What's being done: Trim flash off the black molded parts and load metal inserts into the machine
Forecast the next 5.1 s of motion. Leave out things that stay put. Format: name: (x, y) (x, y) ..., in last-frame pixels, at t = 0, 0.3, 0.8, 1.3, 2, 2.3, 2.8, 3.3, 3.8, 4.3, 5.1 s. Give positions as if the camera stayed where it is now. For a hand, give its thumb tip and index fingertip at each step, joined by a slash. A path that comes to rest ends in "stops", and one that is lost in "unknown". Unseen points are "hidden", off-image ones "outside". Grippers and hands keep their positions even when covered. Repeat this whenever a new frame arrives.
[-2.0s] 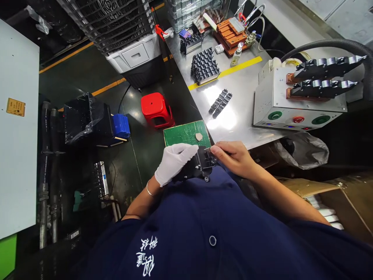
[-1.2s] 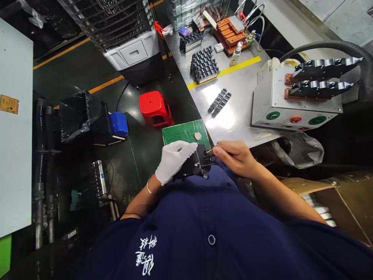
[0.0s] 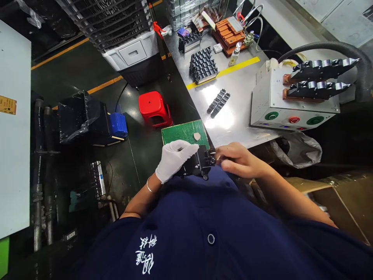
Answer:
black molded part: (195, 163) (196, 164) (195, 159) (195, 158) (194, 158) (195, 159) (195, 160) (198, 158) (212, 153) (240, 144) (245, 136)
slim metal trimming knife: (214, 154) (212, 157) (211, 152) (216, 151) (209, 142) (209, 145) (211, 151) (214, 158) (227, 158) (251, 151) (250, 141)
left hand: (198, 146)/(193, 153) (199, 146)/(193, 153) (195, 139)/(190, 150) (193, 136)/(190, 149) (192, 130)/(198, 139) (194, 131)/(197, 141) (192, 134)/(190, 150) (196, 137)/(193, 147) (220, 127)/(213, 139) (260, 113)/(245, 130) (256, 108)/(256, 123)
right hand: (220, 166)/(219, 168) (208, 170)/(223, 167) (207, 162)/(215, 158) (207, 157)/(215, 154) (212, 143)/(214, 151) (212, 145)/(216, 154) (213, 152)/(222, 163) (215, 160)/(221, 173) (229, 166)/(230, 155) (264, 150)/(269, 150) (270, 131)/(260, 137)

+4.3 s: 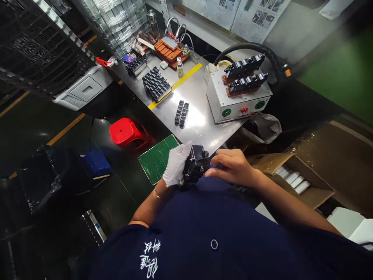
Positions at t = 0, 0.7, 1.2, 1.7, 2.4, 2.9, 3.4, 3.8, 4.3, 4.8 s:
black molded part: (195, 165) (203, 148) (186, 120) (166, 97) stops
black molded part: (244, 66) (244, 66) (244, 66) (244, 66) (244, 66) (251, 65) (186, 93) (158, 161) (163, 159) (164, 155)
slim metal trimming knife: (210, 163) (212, 148) (205, 134) (203, 135) (201, 134) (204, 135) stops
small beige cleaning wad: (174, 152) (174, 152) (174, 152) (174, 152) (174, 152) (174, 152) (174, 152) (174, 152) (161, 151) hidden
left hand: (193, 140)/(193, 153) (201, 123)/(205, 136) (193, 113)/(189, 118) (171, 97)/(166, 96) (226, 57)/(223, 52) (248, 71)/(242, 68) (188, 100)/(183, 103) (164, 164)/(155, 160) (165, 158)/(167, 157) (165, 158)/(169, 158)
right hand: (206, 174)/(213, 169) (215, 144)/(213, 147) (203, 129)/(207, 135) (204, 130)/(207, 133) (204, 128)/(206, 132) (203, 128)/(203, 125) (209, 141)/(210, 143) (180, 155)/(179, 151) (160, 152)/(160, 148) (163, 158)/(168, 156)

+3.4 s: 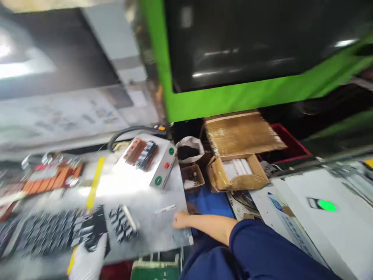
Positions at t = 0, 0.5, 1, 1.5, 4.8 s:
black molded part: (94, 227) outside outside outside outside
left hand: (103, 231)/(102, 237) outside outside outside outside
right hand: (171, 221)/(173, 220) outside/(156, 276) outside outside outside

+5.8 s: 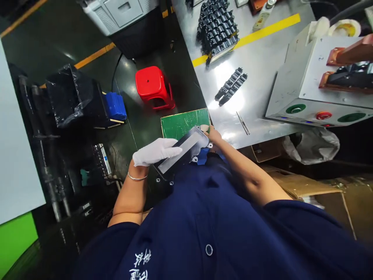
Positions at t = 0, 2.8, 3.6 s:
left hand: (183, 151)/(172, 156) outside outside
right hand: (203, 130)/(207, 130) outside outside

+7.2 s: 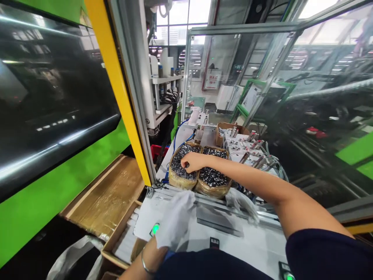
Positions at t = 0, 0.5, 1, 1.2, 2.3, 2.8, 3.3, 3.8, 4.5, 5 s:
handful of small metal inserts: (185, 164) (196, 175) (215, 190) (215, 189) (214, 191) (217, 193) (218, 193) (217, 192) (211, 190) (214, 187)
right hand: (188, 170)/(184, 170) (199, 176)/(197, 177) (249, 160)/(245, 164) (272, 150)/(266, 153) (270, 154)/(265, 151) (267, 154)/(262, 154) (269, 157)/(257, 157) (274, 156)/(262, 155) (253, 140)/(253, 140) (256, 143)/(253, 141)

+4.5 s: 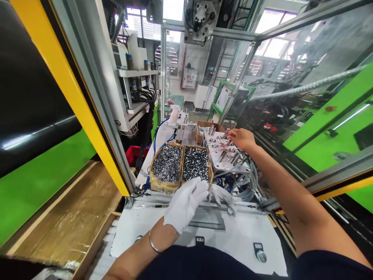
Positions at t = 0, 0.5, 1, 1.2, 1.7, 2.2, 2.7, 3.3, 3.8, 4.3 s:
handful of small metal inserts: (194, 191) (196, 187) (194, 184) (196, 180) (217, 127) (217, 129) (227, 130) hidden hidden hidden
left hand: (194, 182)/(198, 179) (188, 174)/(199, 174) unknown
right hand: (228, 137)/(228, 136) (231, 139)/(228, 138) (196, 187)/(196, 188) (199, 183)/(199, 186) (217, 126)/(215, 129) (218, 130)/(216, 132) (228, 129)/(226, 129) (214, 142)/(210, 141) (195, 174)/(190, 169) (196, 163)/(192, 164)

